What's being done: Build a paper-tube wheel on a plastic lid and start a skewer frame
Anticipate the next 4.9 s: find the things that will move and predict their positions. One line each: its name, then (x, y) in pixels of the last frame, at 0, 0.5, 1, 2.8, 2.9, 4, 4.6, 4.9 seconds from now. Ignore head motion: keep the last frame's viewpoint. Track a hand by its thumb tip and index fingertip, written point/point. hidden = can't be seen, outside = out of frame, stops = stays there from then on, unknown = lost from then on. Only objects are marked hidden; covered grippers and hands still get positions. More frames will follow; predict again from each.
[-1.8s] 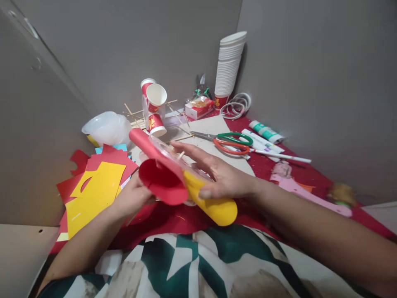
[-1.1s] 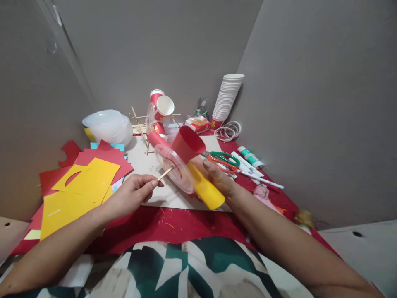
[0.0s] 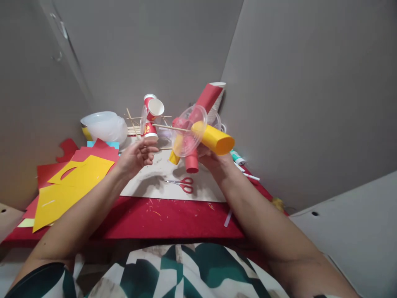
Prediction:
red and yellow paper-tube wheel with clear plastic lids: (195, 134) (170, 145) (169, 141) (165, 135) (165, 136) (158, 140) (168, 154) (165, 157)
wooden skewer axle: (180, 129) (158, 146) (160, 140) (165, 135) (165, 135) (158, 139) (162, 149) (159, 149)
left hand: (148, 136)/(155, 143) (153, 137)/(157, 145) (153, 129)/(156, 137) unknown
right hand: (197, 128)/(198, 127) (186, 140)/(183, 143) (178, 147)/(179, 150) (182, 142)/(181, 149) (182, 141)/(181, 149) (190, 139)/(185, 139) (191, 145)/(193, 145) (187, 151)/(184, 151)

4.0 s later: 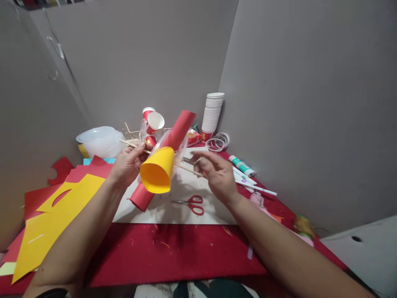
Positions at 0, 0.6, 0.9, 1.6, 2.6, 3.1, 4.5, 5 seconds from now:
red and yellow paper-tube wheel with clear plastic lids: (163, 160) (175, 177) (171, 180) hidden (170, 168) (174, 166) (184, 152) (190, 154)
wooden skewer axle: (162, 159) (167, 170) (164, 171) hidden (165, 163) (164, 160) (183, 152) (190, 154)
left hand: (148, 142)/(150, 147) (163, 156)/(163, 162) (163, 159)/(163, 165) unknown
right hand: (199, 158)/(192, 156) (202, 166)/(203, 164) (196, 172)/(193, 171) (193, 165)/(189, 158) (182, 179)/(180, 180) (184, 173)/(184, 179) (206, 156)/(205, 155) (213, 147)/(210, 153)

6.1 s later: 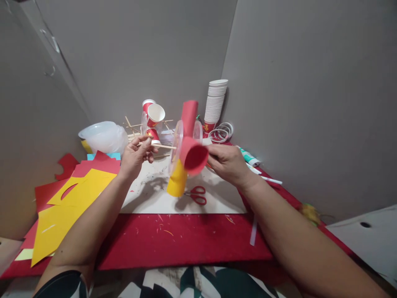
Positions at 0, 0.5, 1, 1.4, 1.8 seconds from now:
red and yellow paper-tube wheel with clear plastic lids: (186, 149) (181, 152) (185, 154) stops
left hand: (153, 139)/(153, 140) (149, 137)/(147, 148) (147, 133)/(149, 144) (146, 134)/(144, 147) (146, 134)/(147, 146)
right hand: (198, 154)/(196, 159) (194, 158)/(195, 165) (196, 158)/(202, 170) (192, 162)/(196, 171) (191, 162)/(198, 172)

